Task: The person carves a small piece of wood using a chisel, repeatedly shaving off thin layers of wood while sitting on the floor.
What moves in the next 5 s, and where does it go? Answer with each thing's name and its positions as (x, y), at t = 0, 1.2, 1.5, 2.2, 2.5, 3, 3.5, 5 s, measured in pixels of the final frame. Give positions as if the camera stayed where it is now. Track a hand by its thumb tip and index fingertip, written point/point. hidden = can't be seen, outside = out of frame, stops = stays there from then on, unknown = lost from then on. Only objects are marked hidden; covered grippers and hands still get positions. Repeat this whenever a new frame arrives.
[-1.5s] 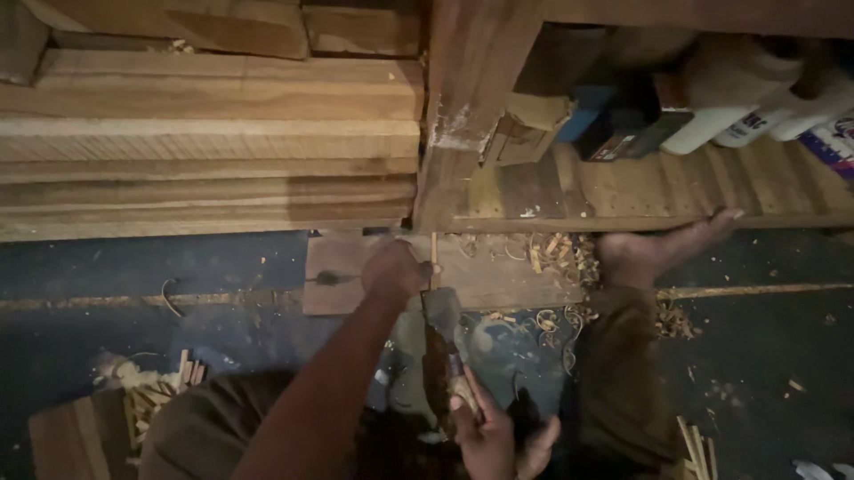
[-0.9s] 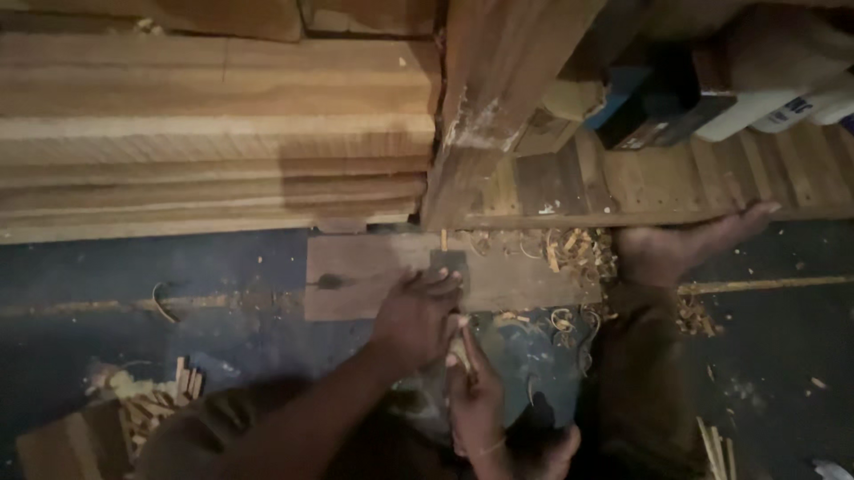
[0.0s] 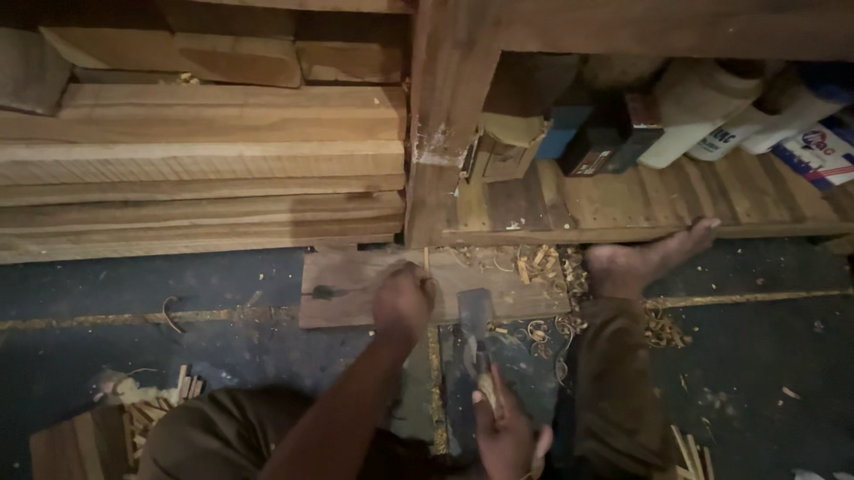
wide chisel with wooden handle: (482, 356) (443, 342) (437, 316) (442, 361) (440, 333) (450, 364) (437, 309) (439, 328)
left hand: (430, 282)/(423, 278) (443, 341)/(439, 318) (441, 311)/(440, 286) (446, 360)/(439, 327) (445, 333)/(444, 302) (449, 362)/(446, 331) (438, 300)/(439, 273) (447, 327)/(441, 301)
right hand: (477, 396)/(500, 369) (441, 388)/(464, 348) (433, 348)/(445, 320) (444, 414)/(458, 377) (439, 366)/(451, 332) (453, 409)/(467, 374) (440, 357)/(451, 322) (440, 367)/(452, 332)

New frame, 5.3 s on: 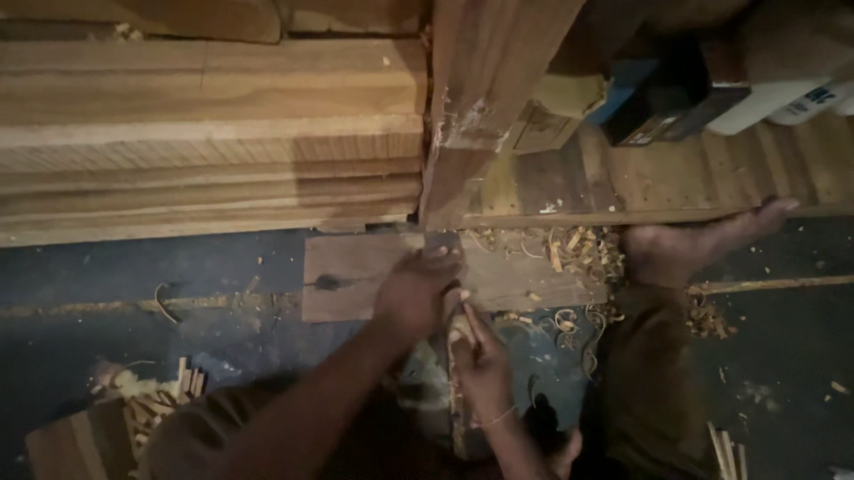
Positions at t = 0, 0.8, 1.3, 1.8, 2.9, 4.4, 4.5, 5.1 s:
wide chisel with wooden handle: (454, 299) (501, 342) (426, 325) (497, 329) (491, 353) (458, 312) (460, 317) (505, 348)
small thin wooden stick: hidden hidden (388, 266) (410, 294) (437, 262) hidden hidden (448, 252)
left hand: (460, 299)/(457, 268) (440, 283)/(456, 264) (397, 297)/(393, 277) (423, 329)/(412, 311) (449, 276)/(415, 262) (463, 310)/(457, 285) (462, 318)/(460, 289) (450, 264)/(429, 251)
right hand: (455, 340)/(467, 303) (499, 383)/(514, 356) (430, 370)/(442, 331) (493, 368)/(505, 344) (488, 395)/(505, 371) (453, 346)/(468, 309) (458, 354)/(473, 317) (494, 390)/(523, 360)

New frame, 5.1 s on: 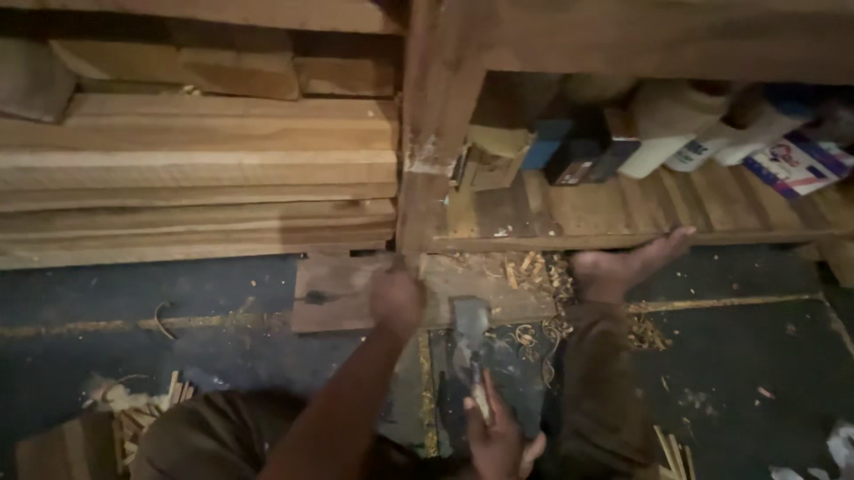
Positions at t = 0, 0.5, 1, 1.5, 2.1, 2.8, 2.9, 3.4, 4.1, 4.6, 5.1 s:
wide chisel with wooden handle: (475, 363) (461, 358) (458, 353) (456, 350) (456, 356) (463, 361) (464, 362) (461, 369) (426, 378) (423, 373) (422, 345)
small thin wooden stick: (422, 275) (434, 336) (400, 412) (369, 441) (363, 428) (392, 300) (400, 303) (412, 280) stops
left hand: (423, 285)/(404, 274) (432, 339)/(425, 321) (394, 405)/(387, 333) (361, 421)/(374, 358) (354, 409)/(371, 357) (380, 315)/(377, 307) (397, 313)/(390, 308) (413, 290)/(391, 279) (416, 326)/(410, 309) (432, 374)/(432, 345) (431, 348)/(433, 323)
right hand: (465, 402)/(492, 374) (446, 393)/(471, 356) (445, 395)/(465, 358) (441, 397)/(460, 358) (439, 401)/(457, 360) (449, 405)/(468, 362) (451, 407)/(476, 366) (461, 416)/(477, 387) (433, 426)/(445, 392) (427, 418)/(439, 378) (426, 388)/(436, 351)

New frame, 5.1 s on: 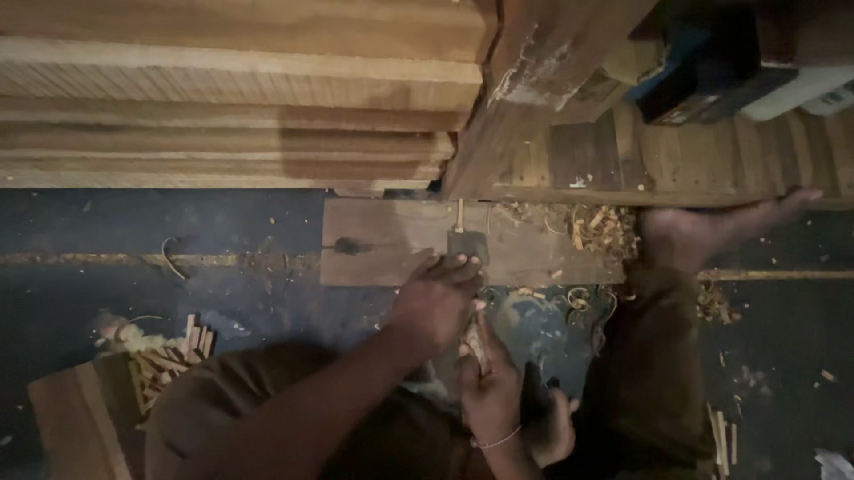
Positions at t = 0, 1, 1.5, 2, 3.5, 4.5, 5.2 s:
wide chisel with wooden handle: (471, 307) (527, 312) (513, 291) (497, 289) (497, 319) stops
small thin wooden stick: (460, 224) (482, 222) (488, 372) (284, 349) hidden hidden hidden
left hand: (475, 306)/(480, 277) (473, 227)/(472, 203) (481, 371)/(477, 289) (256, 326)/(259, 273) (153, 246)/(143, 229) (234, 309)/(233, 283) (296, 247)/(277, 229)
right hand: (467, 351)/(482, 310) (509, 349)/(534, 334) (488, 337)/(523, 308) (478, 326)/(506, 312) (532, 385)/(517, 374) (688, 225)/(804, 243) (677, 299)/(717, 301)

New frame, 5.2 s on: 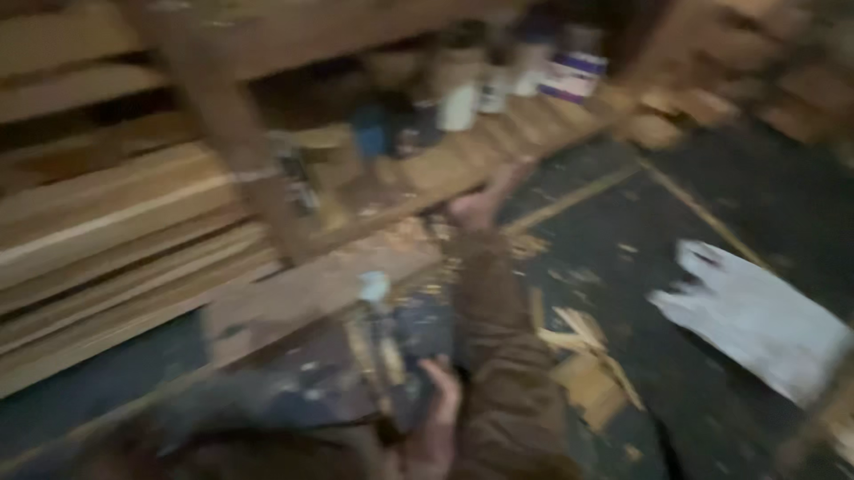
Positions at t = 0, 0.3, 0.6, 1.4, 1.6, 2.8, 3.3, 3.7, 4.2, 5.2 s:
small flat wooden stick: hidden hidden hidden hidden hidden (463, 445) (443, 453) outside outside (365, 380)
left hand: (206, 378)/(186, 375) (397, 390)/(405, 364) (421, 394)/(426, 375) (405, 382)/(407, 364) (417, 395)/(408, 383) outside/(452, 460) outside/(441, 477) outside outside (359, 403)/(361, 387)
right hand: (462, 243)/(491, 230) (479, 189)/(533, 151) (563, 263)/(595, 229) (545, 373)/(541, 342) (613, 387)/(617, 365) (474, 438)/(465, 410) (454, 448)/(445, 416) outside/(441, 447) (424, 471)/(414, 431) (397, 400)/(400, 358)

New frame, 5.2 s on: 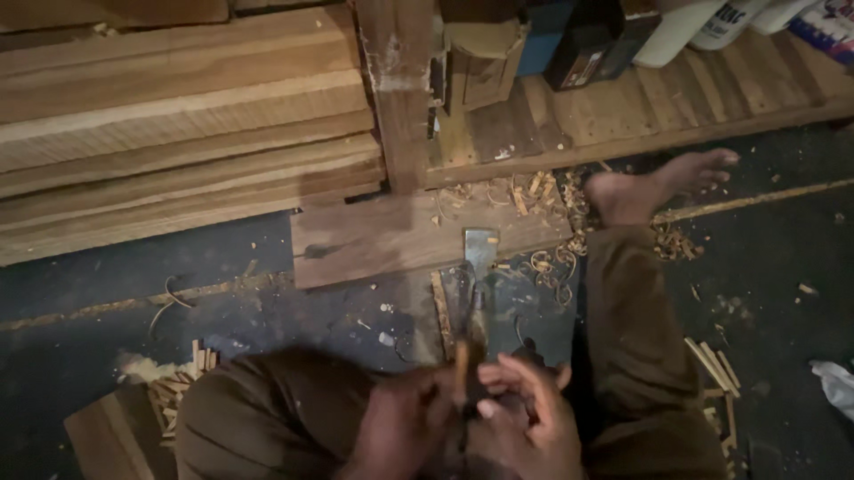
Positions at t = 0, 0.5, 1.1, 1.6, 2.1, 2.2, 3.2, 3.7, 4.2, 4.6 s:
wide chisel with wooden handle: (476, 293) (480, 292) (479, 291) (482, 290) (505, 305) (495, 311) (456, 322) (453, 320) (444, 318) (435, 278)
small flat wooden stick: (462, 372) (410, 233) (403, 234) (418, 224) (407, 212) (405, 215) (396, 227) (394, 227) (365, 203) (365, 203)
left hand: (448, 396)/(454, 378) (416, 241)/(398, 202) (389, 232)/(374, 213) (405, 243)/(396, 239) (419, 227)/(393, 223) (422, 228)/(395, 228) (427, 234)/(395, 231) (417, 234)/(395, 232) (443, 324)/(437, 290) (425, 288)/(428, 254)
right hand: (488, 406)/(505, 361) (473, 342)/(491, 304) (470, 341)/(490, 304) (473, 340)/(492, 301) (521, 334)/(501, 318) (502, 345)/(510, 316) (463, 357)/(468, 323) (461, 355)/(467, 323) (455, 359)/(459, 324) (438, 309)/(442, 273)

